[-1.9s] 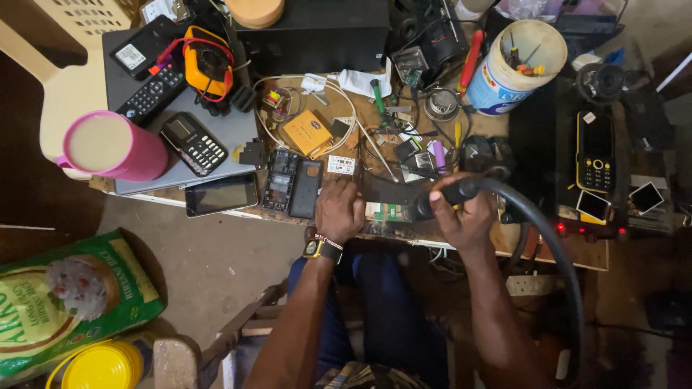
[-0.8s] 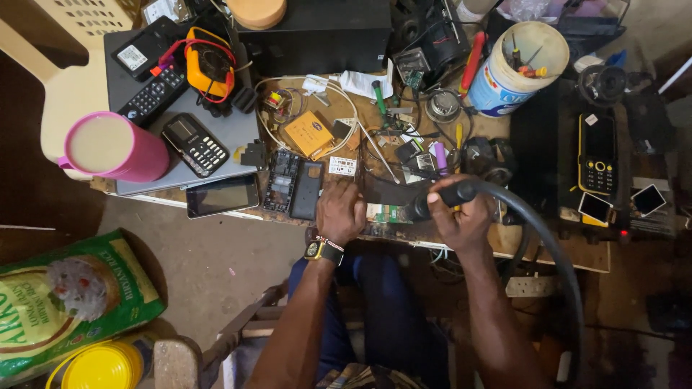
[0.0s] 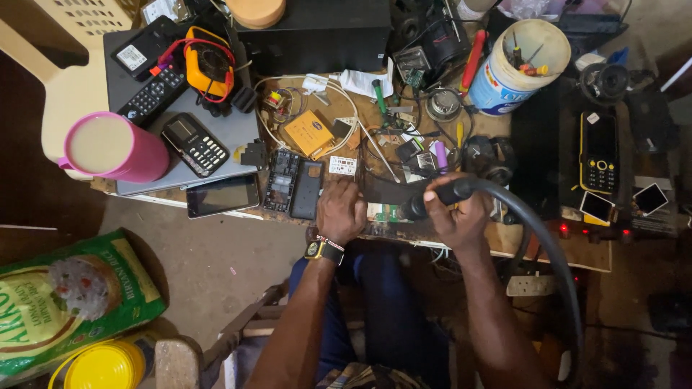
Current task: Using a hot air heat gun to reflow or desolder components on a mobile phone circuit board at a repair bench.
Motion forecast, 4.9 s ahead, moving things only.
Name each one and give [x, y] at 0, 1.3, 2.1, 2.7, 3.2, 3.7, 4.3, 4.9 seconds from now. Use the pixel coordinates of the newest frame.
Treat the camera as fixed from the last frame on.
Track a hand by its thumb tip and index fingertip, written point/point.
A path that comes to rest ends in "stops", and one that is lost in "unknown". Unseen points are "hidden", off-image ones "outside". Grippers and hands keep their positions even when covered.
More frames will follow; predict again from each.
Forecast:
black hot air gun handle: [438, 199] [452, 200] [456, 199] [452, 199] [448, 197] stops
right hand: [425, 191]/[433, 185] [445, 190]/[453, 184] [447, 190]/[455, 185] [446, 188]/[451, 183] [440, 189]/[448, 182] [439, 186]/[447, 181] stops

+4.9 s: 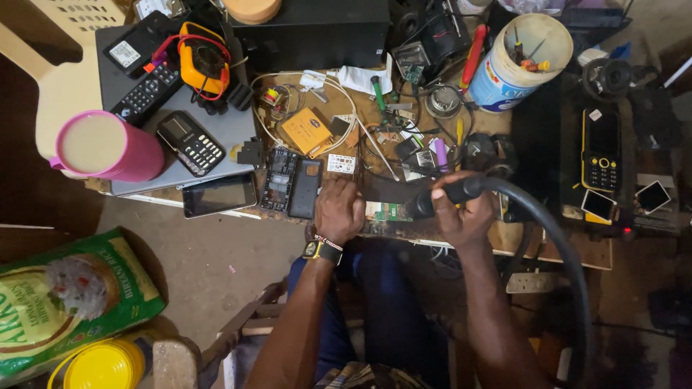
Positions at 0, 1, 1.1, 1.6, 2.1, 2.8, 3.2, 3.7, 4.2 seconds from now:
black hot air gun handle: [444, 197] [449, 197] [449, 196] [455, 196] [456, 196] [456, 196] [454, 195] [451, 200] [655, 227]
left hand: [358, 195]/[356, 199] [357, 194]/[356, 199] [357, 195]/[357, 199] [357, 194]/[356, 198] [358, 194]/[356, 199] [357, 194]/[355, 200] [357, 194]/[355, 199] [358, 196]/[357, 199] [364, 196]/[365, 187]
right hand: [438, 186]/[443, 181] [439, 187]/[448, 181] [440, 187]/[447, 182] [448, 187]/[455, 179] [449, 187]/[455, 180] [447, 186]/[453, 179] [445, 185]/[452, 180] [437, 189]/[446, 183] outside

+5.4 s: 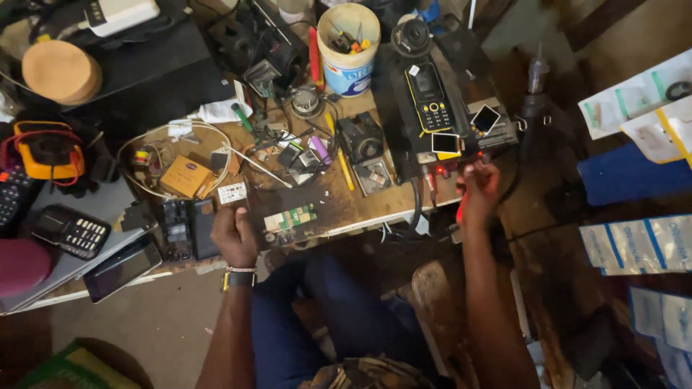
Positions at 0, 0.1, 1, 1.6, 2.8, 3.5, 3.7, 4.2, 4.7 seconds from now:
left hand: [236, 209]/[242, 222] [235, 208]/[240, 224] [232, 270]/[253, 277] [228, 313]/[245, 316] [255, 276]/[263, 273] [234, 206]/[237, 216] [238, 206]/[240, 219] stops
right hand: [469, 169]/[480, 168] [467, 167]/[481, 167] [351, 203]/[347, 203] [316, 198]/[324, 198] [321, 191]/[325, 198] [326, 192]/[315, 190] stops

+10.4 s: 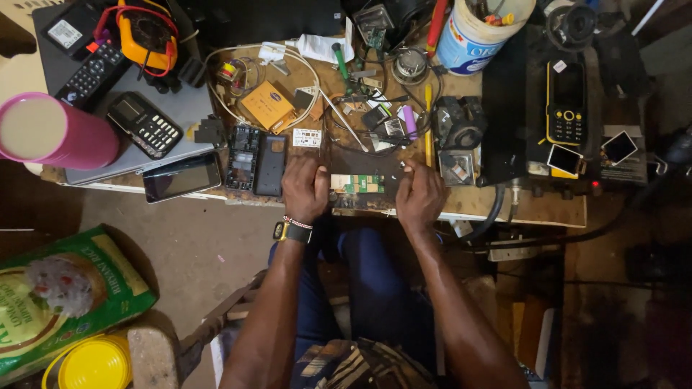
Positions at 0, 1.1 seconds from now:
left hand: [319, 167]/[318, 178] outside/[284, 386]
right hand: [412, 170]/[405, 165] [429, 307]/[426, 297]

